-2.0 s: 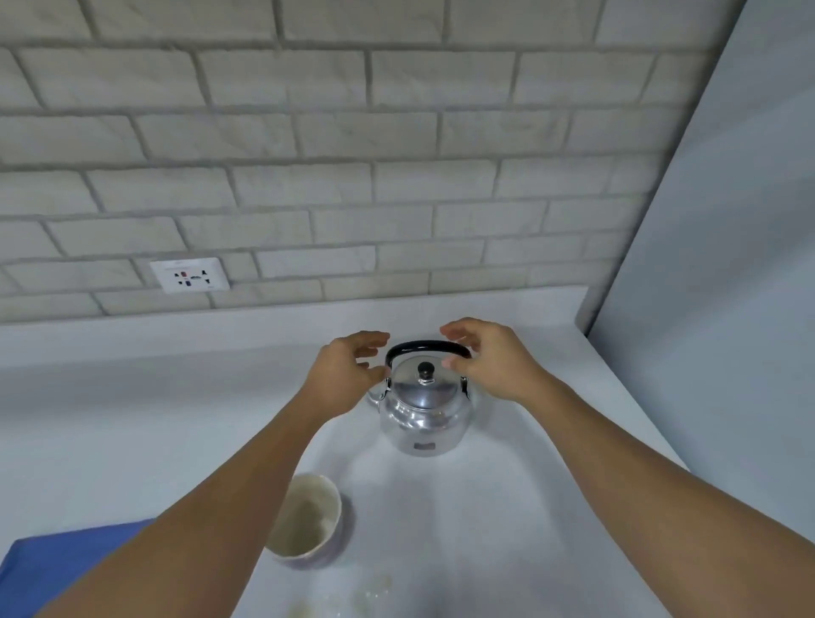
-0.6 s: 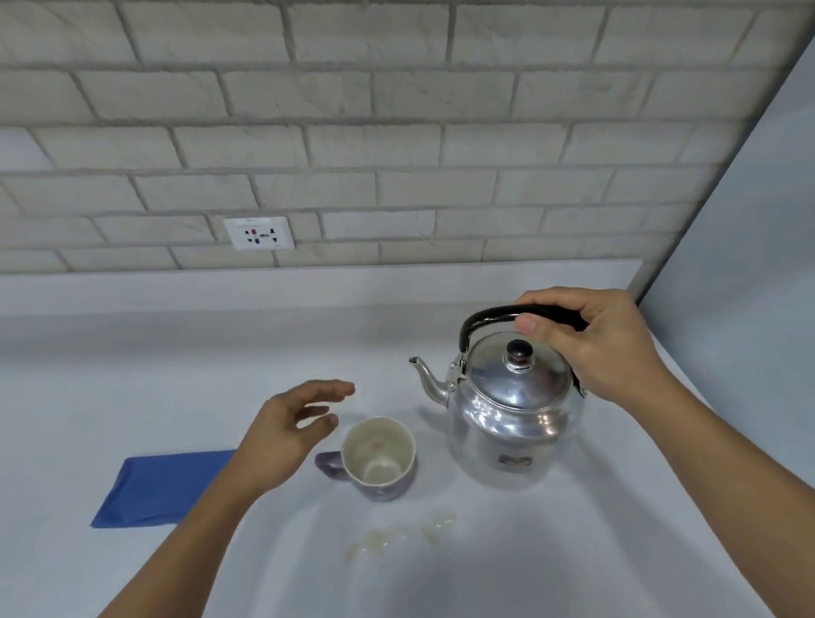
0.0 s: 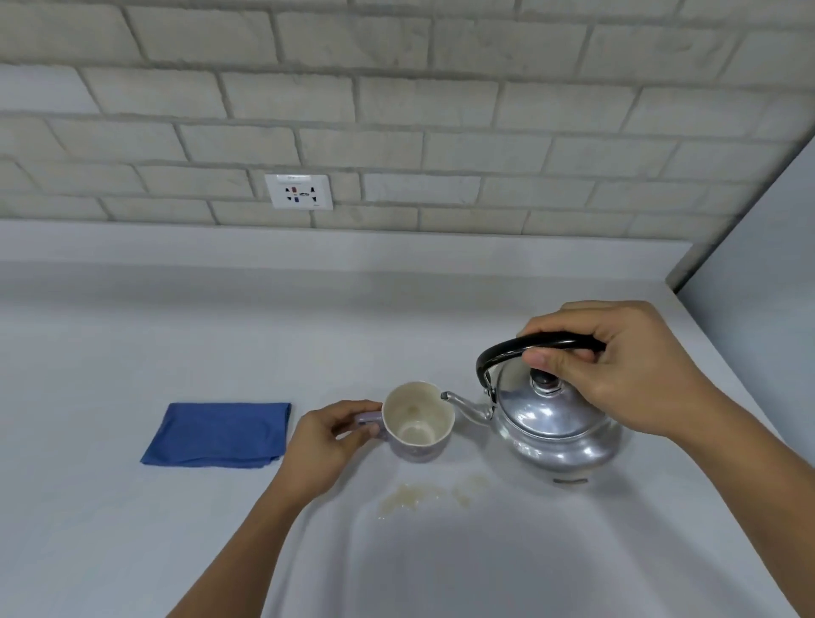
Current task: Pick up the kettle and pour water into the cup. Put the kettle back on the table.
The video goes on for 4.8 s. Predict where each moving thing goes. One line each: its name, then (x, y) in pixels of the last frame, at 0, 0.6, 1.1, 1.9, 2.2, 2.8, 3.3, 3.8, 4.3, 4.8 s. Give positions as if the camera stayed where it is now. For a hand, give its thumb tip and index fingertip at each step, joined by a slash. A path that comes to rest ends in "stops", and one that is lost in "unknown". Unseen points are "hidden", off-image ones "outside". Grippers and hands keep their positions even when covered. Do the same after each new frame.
silver kettle with black handle: (555, 418) (559, 423) (565, 422) (565, 416) (565, 415) (562, 415) (572, 407) (562, 398) (548, 367) (525, 350)
left hand: (377, 425)/(382, 407) (372, 420)/(381, 408) (372, 421)/(381, 409) (371, 422)/(379, 409) (370, 421)/(379, 409) (371, 422)/(379, 409) (373, 418)/(379, 407) (457, 346)/(463, 332) (521, 323)/(528, 301) (508, 305)/(517, 294)
right hand: (528, 357)/(520, 345) (494, 368)/(491, 365) (486, 366)/(484, 365) (475, 365)/(478, 365) (473, 365)/(475, 367) (467, 364)/(473, 366) (496, 348)/(492, 342) (554, 330)/(561, 324) (560, 313)/(567, 306) (555, 299)/(544, 289)

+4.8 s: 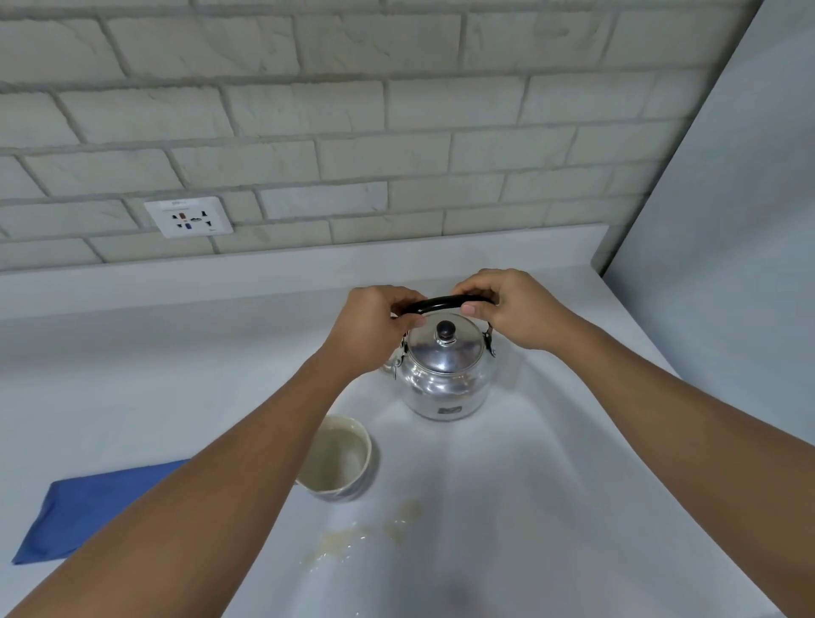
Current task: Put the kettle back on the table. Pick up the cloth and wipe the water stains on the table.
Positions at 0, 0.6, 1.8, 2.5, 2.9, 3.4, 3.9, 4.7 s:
blue cloth: (92, 505) (92, 505) (92, 505) (91, 527) (72, 582) outside outside (476, 559)
left hand: (418, 320)/(426, 306) (418, 314)/(425, 298) (90, 528)/(93, 459) (46, 518)/(60, 511) (32, 563)/(40, 559) outside (334, 601)/(328, 581) (245, 594)/(249, 536)
right hand: (465, 307)/(452, 298) (465, 301)/(453, 291) (154, 477)/(180, 432) (164, 486)/(168, 485) (154, 538)/(146, 535) (404, 578)/(386, 576) (438, 578)/(436, 544) (480, 566)/(499, 506)

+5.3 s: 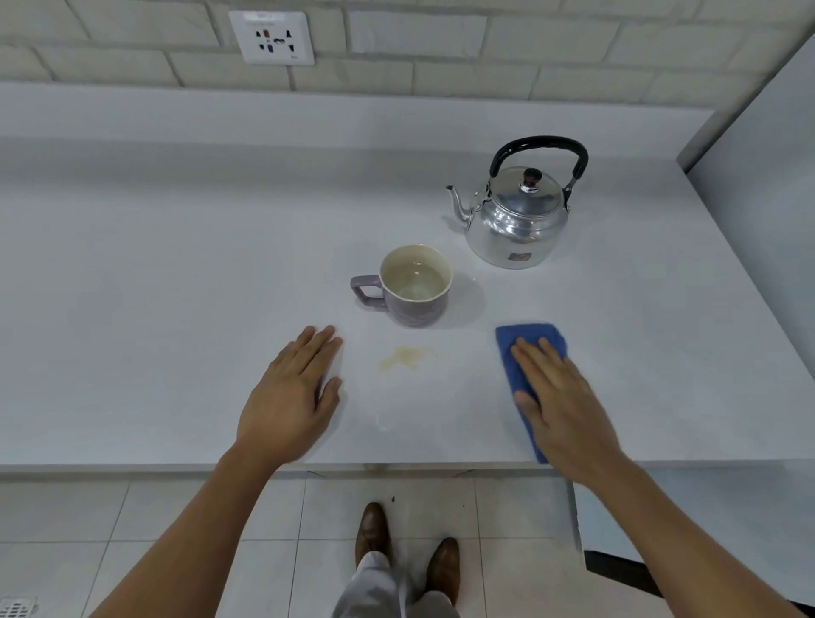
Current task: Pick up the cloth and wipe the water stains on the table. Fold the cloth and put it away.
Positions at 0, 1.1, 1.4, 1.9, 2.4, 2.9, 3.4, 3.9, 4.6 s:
blue cloth: (527, 372) (371, 403) (414, 370) (400, 399) (363, 404) (461, 394) (474, 397) (377, 363) (237, 336)
left hand: (334, 377)/(334, 338) (300, 380)/(314, 341) (277, 369)/(303, 339) (290, 372)/(303, 338) (315, 383)/(308, 333) (365, 368)/(368, 345) (427, 377)/(417, 381) (321, 351)/(325, 347) (187, 344)/(179, 343)
right hand: (522, 387)/(519, 348) (379, 436)/(354, 402) (414, 389)/(399, 351) (412, 434)/(387, 400) (374, 449)/(348, 413) (488, 366)/(473, 343) (519, 423)/(522, 415) (428, 370)/(433, 356) (300, 325)/(297, 302)

